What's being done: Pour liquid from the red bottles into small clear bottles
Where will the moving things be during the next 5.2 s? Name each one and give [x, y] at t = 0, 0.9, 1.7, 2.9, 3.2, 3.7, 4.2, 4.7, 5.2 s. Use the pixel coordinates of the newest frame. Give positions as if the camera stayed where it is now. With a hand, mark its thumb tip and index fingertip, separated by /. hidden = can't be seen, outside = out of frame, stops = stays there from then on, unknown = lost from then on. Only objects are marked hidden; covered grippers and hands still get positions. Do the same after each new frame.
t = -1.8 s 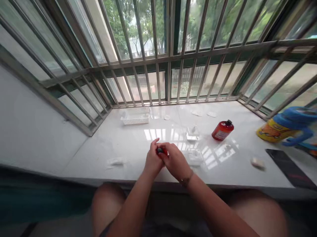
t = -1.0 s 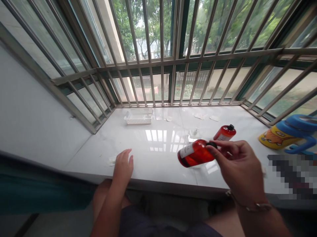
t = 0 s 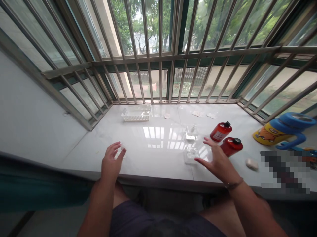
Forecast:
red bottle: [220, 132] [220, 132] [220, 132] [220, 132] [220, 132] [220, 132] [220, 132] [220, 132] [206, 131]
small clear square bottle: [191, 155] [175, 164] [175, 163] [175, 163] [175, 165] [195, 156] [202, 151] stops
small clear square bottle: [191, 134] [191, 134] [191, 134] [191, 134] [191, 134] [191, 134] [191, 133] [155, 143] [151, 142]
white pump dispenser top: [193, 129] [193, 129] [193, 129] [193, 129] [193, 129] [193, 129] [194, 126] [155, 137] [151, 138]
black bottle cap: [227, 124] [227, 124] [227, 124] [227, 124] [227, 124] [227, 124] [227, 124] [227, 124] [209, 121]
left hand: [124, 148]/[122, 147] [173, 160]/[174, 154] [181, 173]/[174, 151] [178, 171]/[172, 151] [178, 171]/[173, 153] [197, 177]/[188, 152] [174, 178]/[174, 168] [159, 151]/[147, 137] [155, 144]/[149, 136]
right hand: [197, 157]/[204, 143] [171, 172]/[174, 155] [185, 170]/[185, 156] [177, 167]/[185, 157] [176, 164]/[181, 157] [196, 152]/[202, 148] [190, 128]/[195, 123] [176, 126]/[176, 117] [201, 127]/[205, 122]

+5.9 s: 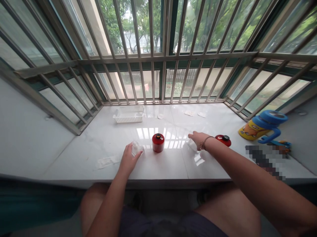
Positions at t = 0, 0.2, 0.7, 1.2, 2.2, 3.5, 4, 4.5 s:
red bottle: [222, 142] [222, 142] [216, 144] [204, 121] [201, 124] [210, 130] stops
red bottle: [158, 143] [158, 143] [158, 143] [158, 143] [158, 143] [180, 157] stops
small clear square bottle: [194, 144] [184, 133] stops
small clear square bottle: [137, 149] [136, 150] [135, 150] [136, 151] [135, 153] [144, 153] stops
white pump dispenser top: [135, 146] [134, 147] [134, 147] [135, 148] [134, 149] [142, 148] stops
black bottle cap: [158, 136] [158, 136] [158, 136] [158, 136] [158, 136] [185, 151] [182, 150] [182, 150]
left hand: [139, 151]/[134, 144] [139, 151]/[135, 145] [139, 152]/[136, 144] [139, 153]/[136, 145] [139, 154]/[136, 145] [147, 149]/[141, 149] [149, 149]/[144, 148] [149, 149]/[145, 147]
right hand: [197, 150]/[188, 138] [192, 141]/[186, 127] [214, 142]/[213, 132] [184, 123]/[186, 115] [199, 120]/[201, 118] [175, 155]/[183, 148] [174, 154]/[179, 148] [173, 154]/[179, 147]

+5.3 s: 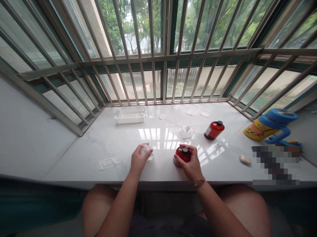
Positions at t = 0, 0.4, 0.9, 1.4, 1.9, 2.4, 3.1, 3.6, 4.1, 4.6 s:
small clear square bottle: [147, 153] [147, 153] [147, 153] [146, 153] [147, 155] [147, 153] [154, 148] stops
white pump dispenser top: [145, 149] [146, 148] [145, 150] [145, 150] [145, 151] [147, 150] [154, 144] [153, 142] [137, 138] [150, 138]
left hand: [151, 150]/[148, 146] [150, 151]/[149, 146] [150, 151]/[145, 146] [148, 157]/[142, 148] [147, 151]/[143, 149] [152, 157]/[147, 149] [159, 154]/[153, 145] [155, 147]/[155, 143] [139, 140]/[139, 136] [152, 142]/[151, 138]

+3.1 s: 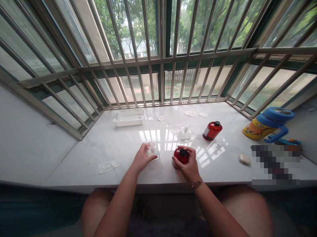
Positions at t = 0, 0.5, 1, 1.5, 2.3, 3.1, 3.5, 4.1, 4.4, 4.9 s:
white pump dispenser top: [152, 147] [150, 145] [134, 141] [147, 141] [121, 156] [116, 163] [114, 165] stops
black bottle cap: [182, 153] [183, 152] [183, 152] [182, 152] [183, 152] [182, 152] [182, 152] [182, 151] [173, 150] [191, 153]
left hand: [157, 156]/[151, 147] [153, 149]/[153, 146] [137, 143]/[137, 139] [150, 144]/[149, 141] [123, 157]/[124, 152] [113, 164]/[116, 159] [131, 154]/[132, 148] [182, 155]/[182, 149] [175, 154]/[174, 151] [175, 178]/[181, 176]
right hand: [174, 157]/[184, 150] [174, 157]/[180, 149] [174, 157]/[180, 149] [174, 157]/[180, 148] [174, 158]/[182, 148] [174, 158]/[180, 149] [174, 157]/[179, 147] [174, 157]/[184, 147] [174, 157]/[182, 147] [176, 183]/[173, 175]

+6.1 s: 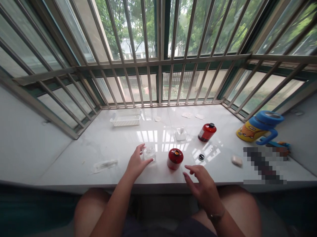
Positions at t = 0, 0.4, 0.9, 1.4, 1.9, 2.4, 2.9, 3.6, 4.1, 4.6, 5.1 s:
red bottle: [175, 159] [175, 159] [175, 159] [176, 157] [160, 165] [157, 175] stops
small clear square bottle: [149, 155] [166, 174] [192, 176] [204, 171] [188, 170] [179, 174] [180, 174] [179, 172] stops
left hand: [152, 159]/[144, 145] [169, 184]/[157, 158] [181, 192]/[173, 158] [184, 171]/[176, 148] [167, 179]/[162, 156] [163, 189]/[158, 165] [165, 191]/[161, 166] stops
right hand: [187, 175]/[185, 167] [164, 191]/[175, 167] [182, 183]/[199, 167] [198, 176]/[208, 162] [185, 179]/[190, 162] [178, 185]/[177, 162] [181, 185]/[176, 161] [181, 182]/[172, 159] [181, 181]/[171, 158] stops

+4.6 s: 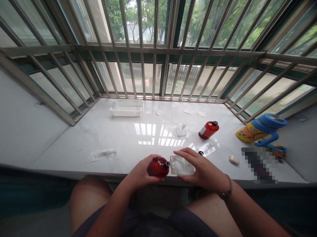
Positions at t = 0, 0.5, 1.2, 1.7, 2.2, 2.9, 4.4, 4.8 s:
right hand: [182, 175]/[173, 153] [182, 174]/[173, 152] [183, 171]/[173, 152] [186, 171]/[174, 153] [186, 171]/[174, 153] [186, 169]/[173, 153] stops

